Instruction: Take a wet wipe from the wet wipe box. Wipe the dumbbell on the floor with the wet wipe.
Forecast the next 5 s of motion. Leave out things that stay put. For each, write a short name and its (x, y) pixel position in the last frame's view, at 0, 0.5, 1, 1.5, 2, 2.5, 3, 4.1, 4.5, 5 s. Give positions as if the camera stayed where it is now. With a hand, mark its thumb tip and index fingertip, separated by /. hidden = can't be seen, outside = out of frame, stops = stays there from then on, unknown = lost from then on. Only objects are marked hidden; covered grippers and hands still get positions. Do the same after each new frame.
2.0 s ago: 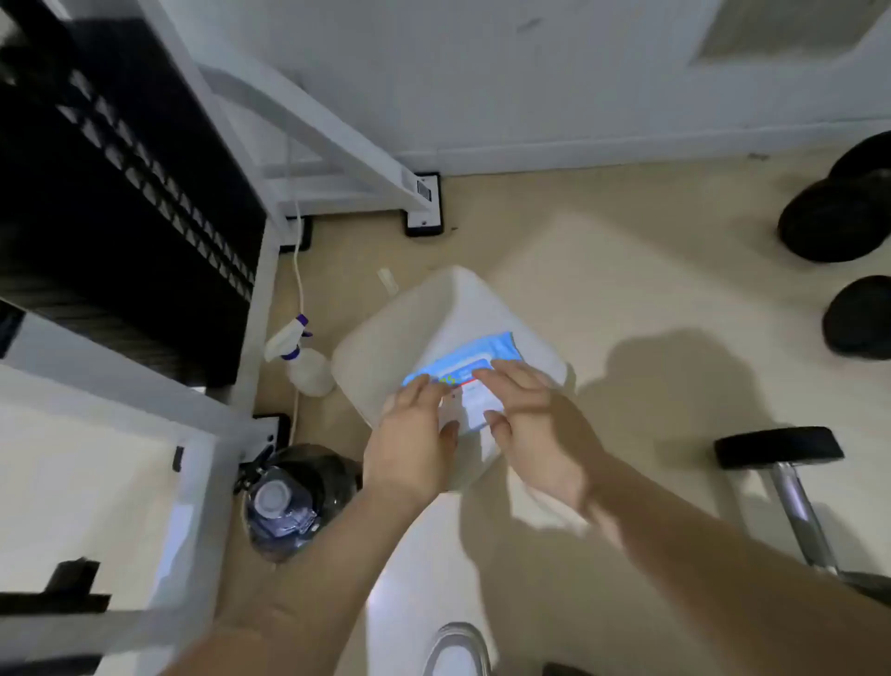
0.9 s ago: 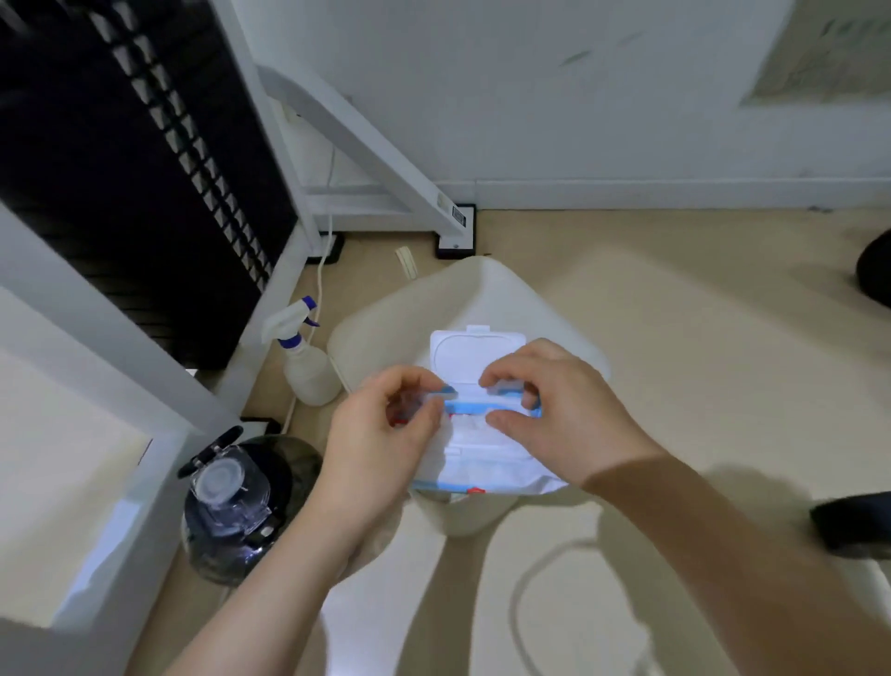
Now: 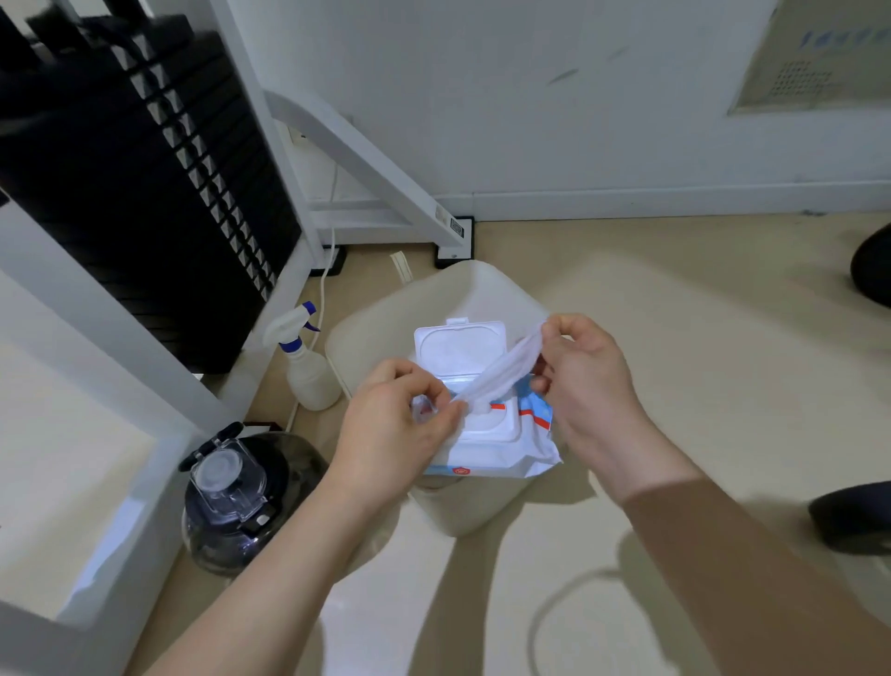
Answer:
blue and white wet wipe pack: (476, 425) (477, 426) (480, 425) (471, 423) (459, 392) (467, 376) stops
white wet wipe: (504, 369) (496, 370) (536, 391) (535, 362) (510, 328) (484, 416) (637, 358) hidden hidden hidden
left hand: (460, 406)/(452, 414) (472, 357)/(467, 383) (504, 466)/(484, 391) (483, 439)/(484, 399) (481, 419)/(481, 385) (453, 426)/(455, 396) (510, 285)/(566, 305) unknown
right hand: (547, 341)/(540, 339) (505, 355)/(502, 374) (543, 392)/(555, 398) (528, 374)/(509, 375) (504, 330)/(496, 355) (528, 430)/(483, 395) (627, 309)/(595, 378) unknown

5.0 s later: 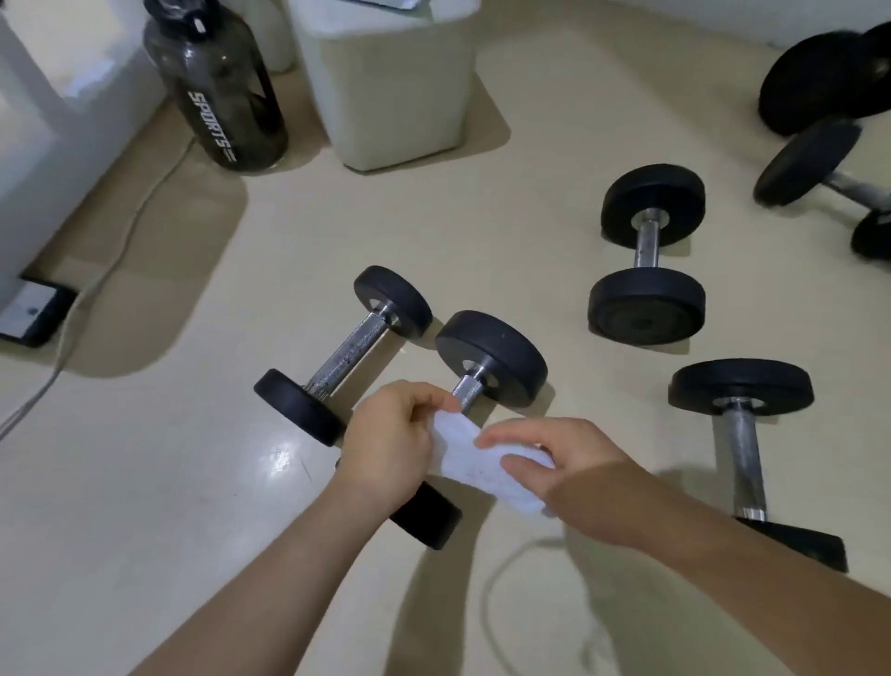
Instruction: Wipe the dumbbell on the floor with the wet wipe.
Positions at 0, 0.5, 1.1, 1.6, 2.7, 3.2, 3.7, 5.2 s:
white wet wipe: (484, 460) (488, 425) (475, 438) (491, 475) (507, 440) (493, 499) (501, 485) (541, 491)
black dumbbell with chrome handle: (448, 418) (445, 426) (482, 449) (508, 467) (501, 466) (512, 469) (519, 472) (547, 496)
left hand: (411, 422)/(462, 410) (433, 476)/(396, 426) (438, 580)/(438, 499) (496, 519)/(487, 525) (510, 545)/(450, 455) (529, 566)/(467, 472) (541, 613)/(485, 526) (544, 642)/(555, 597)
right hand: (509, 453)/(469, 436) (513, 426)/(505, 440) (505, 439)/(485, 426) (513, 469)/(489, 451) (520, 441)/(508, 440) (513, 491)/(498, 494) (529, 486)/(509, 478) (549, 476)/(540, 475)

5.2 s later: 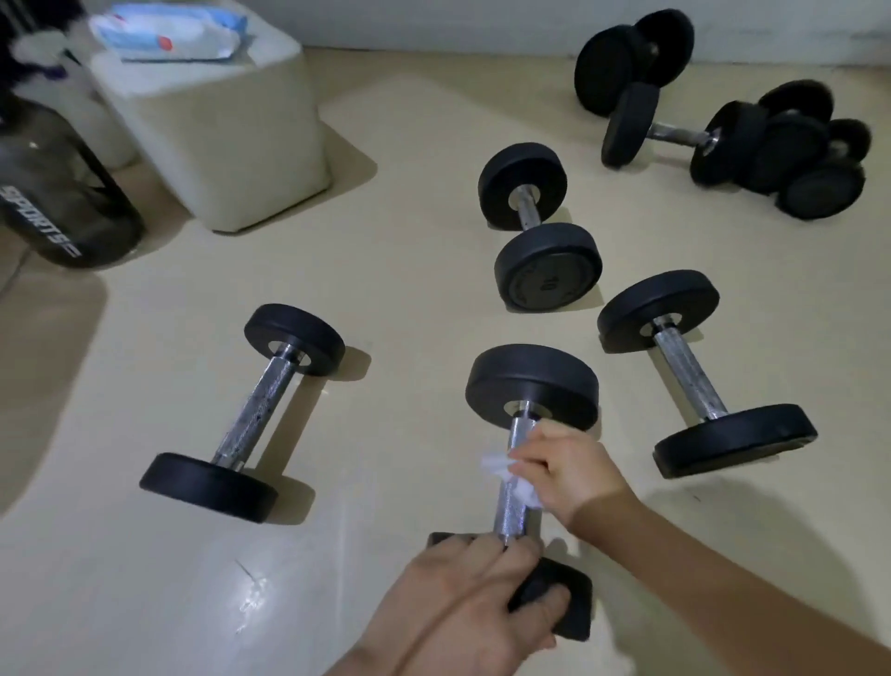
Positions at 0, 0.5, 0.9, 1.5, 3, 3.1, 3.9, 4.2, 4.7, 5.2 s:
white wet wipe: (511, 475) (507, 485) (497, 486) (526, 477) (590, 466) (585, 443) (645, 483) (600, 478) (567, 500) (572, 543)
black dumbbell with chrome handle: (519, 477) (514, 470) (502, 462) (529, 474) (567, 493) (567, 493) (567, 493) (567, 493) (565, 490) (572, 492)
left hand: (563, 634)/(557, 575) (514, 581)/(532, 570) (475, 563)/(499, 542) (534, 636)/(562, 561) (565, 450)/(578, 462) (531, 419)/(553, 436) (604, 420)/(608, 440) (575, 487)/(589, 480) (643, 632)/(552, 520) (650, 637)/(549, 514)
right hand: (513, 455)/(505, 459) (516, 478)/(503, 478) (499, 497)/(491, 498) (536, 471)/(524, 482) (608, 457)/(590, 452) (634, 439)/(623, 437) (665, 484)/(664, 483) (627, 466)/(609, 440) (577, 493)/(559, 491) (592, 521)/(566, 534)

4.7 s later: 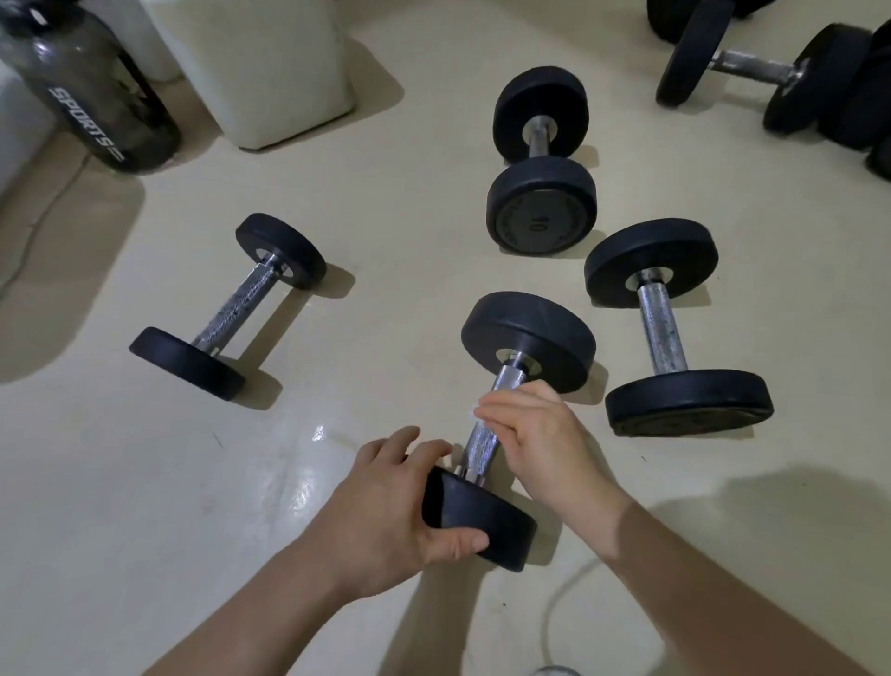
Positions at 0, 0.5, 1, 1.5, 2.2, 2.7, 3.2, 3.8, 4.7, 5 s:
white wet wipe: (486, 426) (477, 463) (525, 415) (484, 430) (431, 419) (450, 369) (417, 365) (404, 376) (394, 399) (395, 368)
black dumbbell with chrome handle: (493, 421) (499, 423) (519, 435) (505, 428) (453, 400) (435, 393) (408, 381) (414, 402) (400, 405) (401, 406)
left hand: (491, 537)/(457, 438) (501, 543)/(453, 431) (544, 591)/(511, 535) (511, 543)/(514, 467) (460, 503)/(424, 448) (402, 467)/(396, 401) (351, 514)/(389, 450) (451, 517)/(452, 444) (449, 526)/(441, 428) (450, 527)/(446, 436)
right hand: (496, 422)/(480, 417) (501, 449)/(473, 455) (531, 412)/(511, 409) (513, 438)/(484, 432) (461, 413)/(436, 422) (466, 369)/(456, 360) (425, 366)/(417, 362) (414, 365)/(402, 364) (403, 396)/(393, 401) (405, 359)/(393, 359)

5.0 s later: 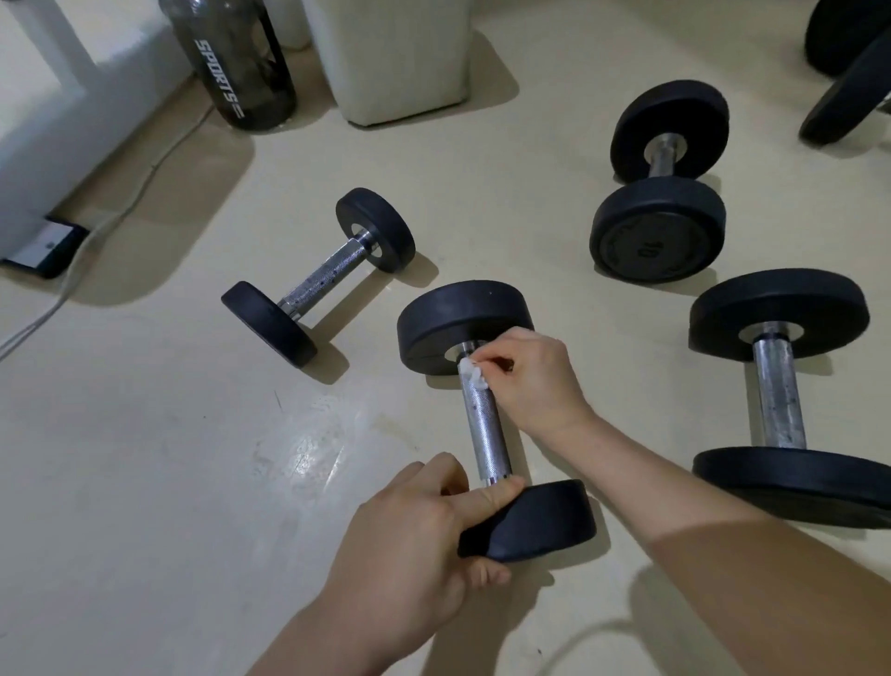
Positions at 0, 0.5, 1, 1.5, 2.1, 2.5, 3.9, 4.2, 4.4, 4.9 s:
white wet wipe: (473, 374) (475, 365) (479, 406) (462, 402) (434, 414) (449, 426) (488, 393) (500, 444) (503, 450) (511, 461)
black dumbbell with chrome handle: (483, 418) (485, 418) (472, 420) (464, 421) (480, 422) stops
left hand: (517, 564)/(533, 464) (522, 553)/(533, 473) (470, 464)/(467, 465) (441, 470)/(456, 464) (421, 413)/(424, 414) (386, 389)/(393, 393) (509, 413)/(485, 424) (508, 472)/(484, 450) (511, 460)/(505, 439) (512, 457)/(506, 459)
right hand: (486, 366)/(473, 364) (500, 375)/(486, 374) (486, 403)/(481, 399) (480, 390)/(470, 391) (439, 411)/(429, 406) (513, 420)/(500, 421) (501, 410)/(501, 400) (514, 467)/(503, 472) (525, 452)/(506, 453) (522, 435)/(537, 438)

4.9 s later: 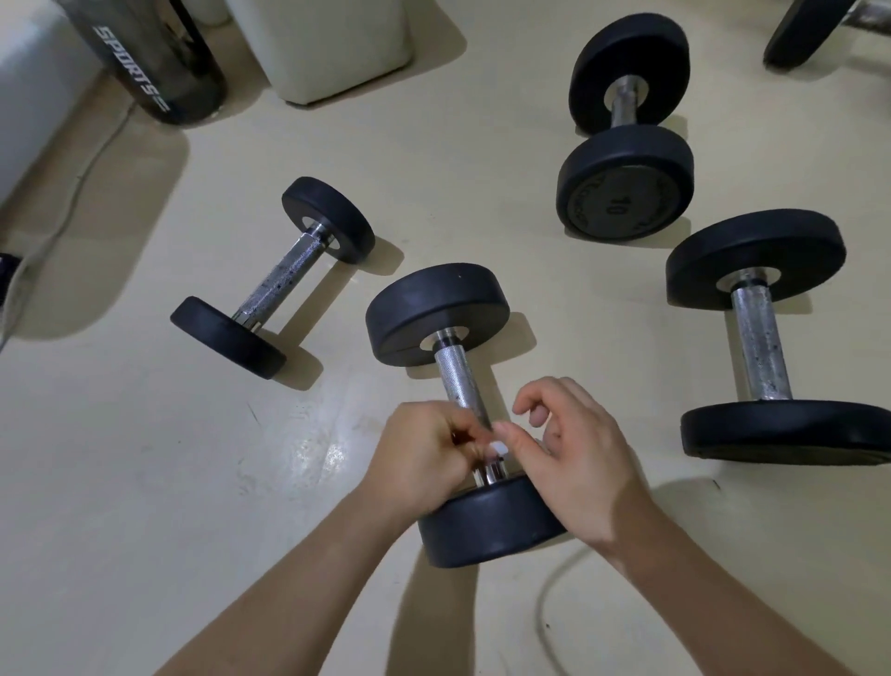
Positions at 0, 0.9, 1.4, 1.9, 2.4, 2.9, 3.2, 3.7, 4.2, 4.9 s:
white wet wipe: (497, 449) (457, 366) (459, 426) (458, 456) (416, 388) (424, 390) (437, 382) (439, 372) (311, 203) (177, 249)
black dumbbell with chrome handle: (468, 407) (461, 412) (450, 413) (437, 415) (438, 416) (451, 411) (462, 410) (482, 406) stops
left hand: (497, 444)/(492, 447) (509, 522)/(494, 476) (467, 542)/(469, 498) (479, 573)/(470, 490) (450, 526)/(463, 486) (470, 485)/(479, 481) (499, 500)/(491, 490) (457, 413)/(448, 424) (203, 164)/(217, 152) (129, 273)/(140, 271)
right hand: (503, 423)/(519, 424) (469, 354)/(449, 347) (462, 422)/(444, 423) (450, 444)/(440, 443) (415, 370)/(410, 369) (437, 382)/(433, 390) (441, 363)/(438, 371) (442, 350)/(430, 345) (332, 173)/(340, 153) (174, 212)/(189, 222)

